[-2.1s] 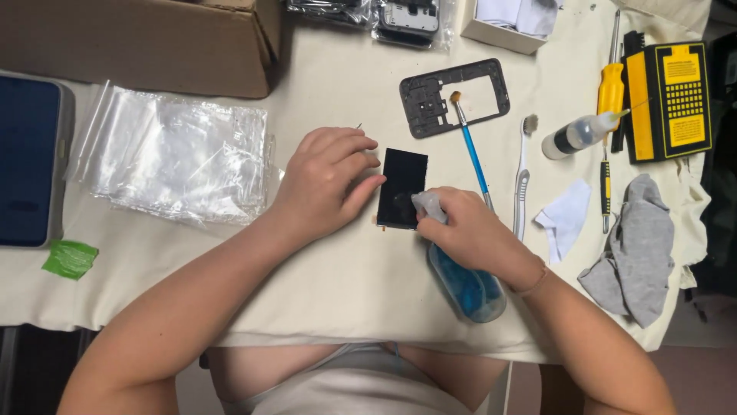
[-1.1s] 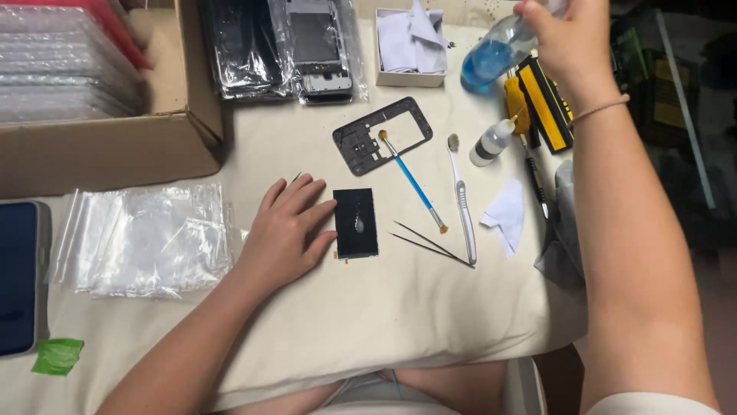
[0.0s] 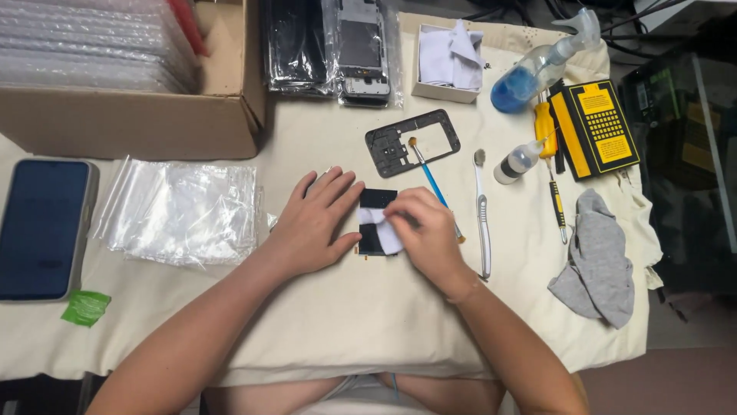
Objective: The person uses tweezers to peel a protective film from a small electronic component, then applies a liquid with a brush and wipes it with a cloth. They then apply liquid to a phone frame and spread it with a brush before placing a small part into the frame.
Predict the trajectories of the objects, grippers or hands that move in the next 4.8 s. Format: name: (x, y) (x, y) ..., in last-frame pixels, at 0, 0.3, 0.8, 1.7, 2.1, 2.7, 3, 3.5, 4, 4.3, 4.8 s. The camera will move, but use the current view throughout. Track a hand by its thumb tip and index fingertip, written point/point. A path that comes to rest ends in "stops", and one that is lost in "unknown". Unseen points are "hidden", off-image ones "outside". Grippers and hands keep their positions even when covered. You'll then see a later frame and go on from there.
small black LCD panel: (378, 221) (378, 221) (378, 221) (378, 221) (378, 221) (378, 221) (378, 221) (378, 221) (378, 221) (378, 221) (363, 246)
small white wiping cloth: (381, 228) (374, 235) (372, 240) (366, 212) (378, 194) (376, 199) (377, 213) (366, 222) (379, 244) (431, 236) (416, 226)
wide black tweezers: hidden hidden hidden hidden hidden hidden hidden hidden hidden (299, 197) (314, 184)
left hand: (359, 235)/(362, 187) (358, 237)/(358, 188) (357, 239)/(355, 184) (340, 220)/(355, 185) (342, 220)/(355, 186) (341, 220)/(356, 186) (343, 224)/(356, 185) (342, 221)/(354, 185) (346, 210)/(356, 189) (367, 240)/(367, 216) (307, 203)/(301, 193)
right hand: (391, 214)/(385, 212) (374, 252)/(375, 238) (360, 281)/(364, 242) (358, 262)/(358, 214) (382, 236)/(383, 191) (375, 245)/(371, 199) (377, 259)/(372, 211) (367, 275)/(349, 228) (382, 285)/(362, 246) (423, 254)/(428, 243) (350, 268)/(391, 254)

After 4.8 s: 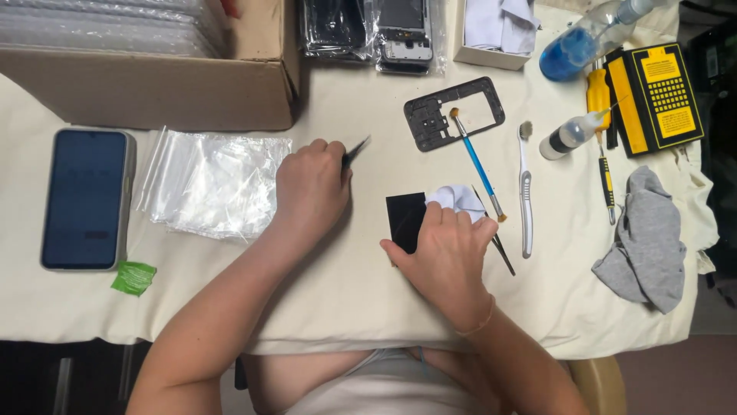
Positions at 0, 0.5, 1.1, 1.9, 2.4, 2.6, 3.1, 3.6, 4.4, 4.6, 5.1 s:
small black LCD panel: (408, 221) (356, 142) (362, 103) stops
small white wiping cloth: (456, 202) (445, 204) (433, 206) (615, 221) (603, 220) (599, 220) (590, 219) stops
black phone frame: (454, 114) (454, 114) (454, 114) (449, 122) (420, 215) (425, 193) stops
blue double-ended brush: (478, 165) (478, 165) (478, 165) (595, 187) (563, 189) stops
needle-tip squeeze bottle: (571, 136) (571, 136) (571, 136) (571, 136) (571, 136) (576, 133) (498, 138) (467, 140) (486, 149) (494, 155) (499, 179)
wide black tweezers: (351, 156) (313, 130) (308, 140) (301, 153) stops
left hand: (341, 175)/(336, 165) (298, 157)/(294, 148) (337, 148)/(319, 131) (413, 169)/(402, 99) (380, 193)/(406, 151) (394, 181)/(401, 130) (401, 255)/(396, 148) stops
right hand: (386, 243)/(428, 230) (370, 186)/(380, 123) (431, 226)/(424, 195) (582, 195)/(591, 194) (562, 184)/(624, 150) (544, 147)/(581, 129) (486, 149)/(489, 119) (476, 137)/(458, 123) (505, 150)/(481, 131) (512, 154)/(488, 136) (514, 175)/(495, 160)

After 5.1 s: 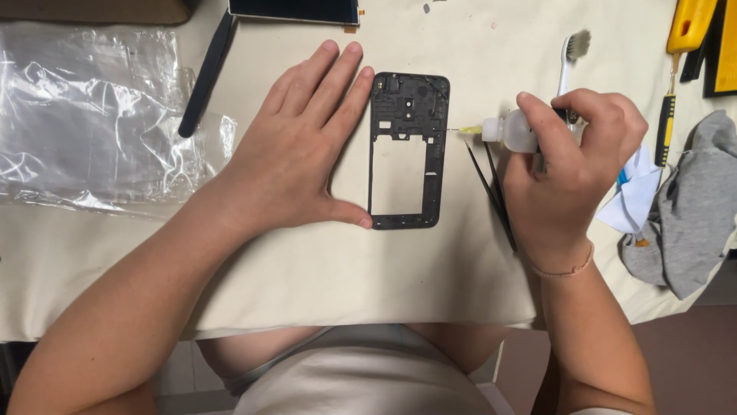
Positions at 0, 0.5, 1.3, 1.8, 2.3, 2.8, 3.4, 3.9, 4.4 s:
small white wiping cloth: (632, 196) (632, 196) (632, 196) (632, 196) (632, 196) (632, 196) (736, 141) (678, 98) (617, 165)
blue double-ended brush: (623, 178) (623, 178) (623, 178) (623, 178) (625, 173) (626, 169) outside outside outside
needle-tip squeeze bottle: (524, 130) (527, 172) (490, 215) (474, 201) (666, 27) (654, 31) stops
left hand: (376, 231)/(369, 70) (376, 232)/(374, 72) (374, 233)/(375, 74) (376, 234)/(375, 73) (380, 248)/(398, 73) (377, 232)/(394, 70) (388, 229)/(387, 58) unknown
right hand: (548, 123)/(523, 99) (545, 165)/(522, 144) (511, 204)/(476, 191) (481, 189)/(466, 173) (628, 36)/(711, 8) (638, 179)/(655, 165) outside outside outside

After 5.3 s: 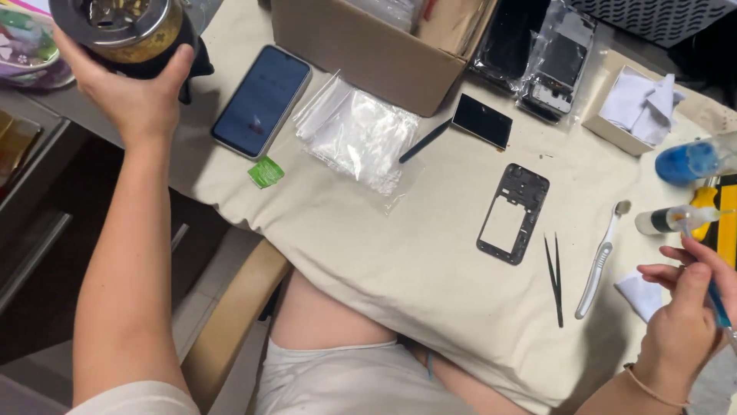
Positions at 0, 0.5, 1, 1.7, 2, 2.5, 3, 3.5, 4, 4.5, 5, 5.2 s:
blue double-ended brush: (716, 302) (663, 265) (599, 214) (605, 222) (598, 217) (586, 218) (604, 218) (619, 225) (606, 264) (585, 291) (576, 309) (578, 302)
dark cup with metal rim: (132, 31) (200, 81) hidden hidden hidden hidden hidden hidden hidden hidden hidden hidden
left hand: (186, 45)/(56, 17) (193, 70)/(191, 75) (454, 229)/(462, 143) (491, 260)/(521, 164) (491, 259)/(521, 164) (490, 257)/(521, 165) (490, 258)/(520, 166) (493, 258)/(524, 168) (493, 257)/(521, 166) (493, 258)/(521, 168) (495, 257)/(520, 167) (505, 265)/(492, 180)
right hand: (705, 264)/(688, 242) (629, 233)/(617, 231) (571, 202)/(558, 191) (572, 214)/(553, 209) (573, 204)/(557, 196) (560, 202)/(545, 194) (577, 205)/(561, 199) (578, 218)/(561, 217) (570, 248)/(551, 245) (559, 266)/(542, 261) (550, 276)/(535, 266) (557, 275)/(544, 260)

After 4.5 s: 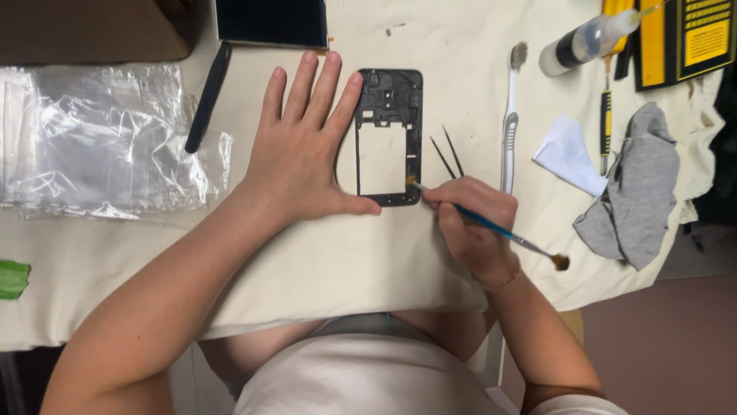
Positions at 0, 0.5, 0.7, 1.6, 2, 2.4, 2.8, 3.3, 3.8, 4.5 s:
black phone frame: (389, 138) (389, 138) (379, 136) (381, 166) (383, 167) (381, 164) stops
blue double-ended brush: (486, 222) (481, 248) (484, 236) (486, 249) (504, 215) (504, 227) (483, 179) (484, 156) (490, 242) (474, 211)
left hand: (379, 210)/(358, 73) (380, 209)/(357, 73) (392, 218)/(330, 111) (376, 202)/(380, 108) (375, 202)/(382, 113) (379, 204)/(353, 118) (401, 215)/(331, 161) (366, 240)/(362, 96) stops
right hand: (451, 194)/(430, 197) (446, 211)/(425, 205) (455, 203)/(434, 191) (433, 214)/(427, 219) (445, 194)/(436, 201) (440, 201)/(434, 201) (431, 136)/(431, 123) (434, 128)/(438, 133) (432, 223)/(431, 226) (420, 181)/(419, 196)

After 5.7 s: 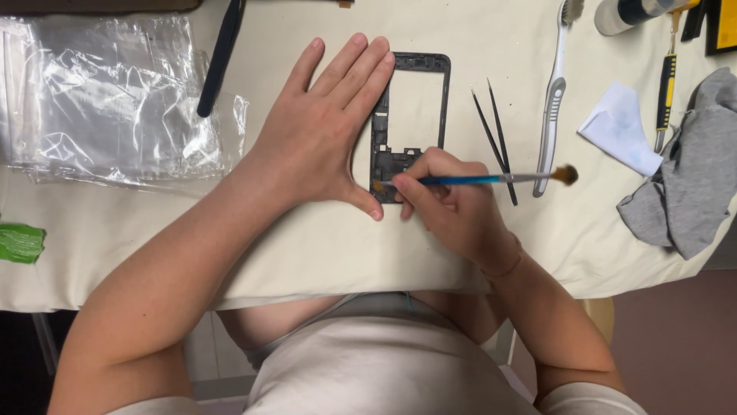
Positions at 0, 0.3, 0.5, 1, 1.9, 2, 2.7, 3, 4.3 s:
black phone frame: (410, 128) (410, 128) (410, 128) (410, 128) (414, 118) (427, 105) (483, 43) (420, 3) (423, 111)
blue double-ended brush: (474, 180) (479, 173) (479, 160) (499, 170) (590, 113) (613, 120) (585, 123) stops
thin black tweezers: (497, 141) (497, 141) (497, 141) (497, 141) (497, 141) (497, 141) (497, 141) (497, 141) (376, 179)
left hand: (381, 223)/(388, 57) (380, 223)/(388, 56) (381, 221)/(388, 56) (380, 221)/(388, 58) (381, 214)/(419, 56) (396, 193)/(434, 67) (438, 36)/(491, 131) (376, 76)/outside (328, 180)/(347, 178)
right hand: (399, 178)/(409, 196) (403, 180)/(416, 200) (400, 152)/(407, 167) (422, 158)/(427, 174) (536, 153)/(543, 187) (579, 148)/(596, 183) (637, 170)/(701, 143) (548, 163)/(556, 151) (560, 170)/(572, 161)

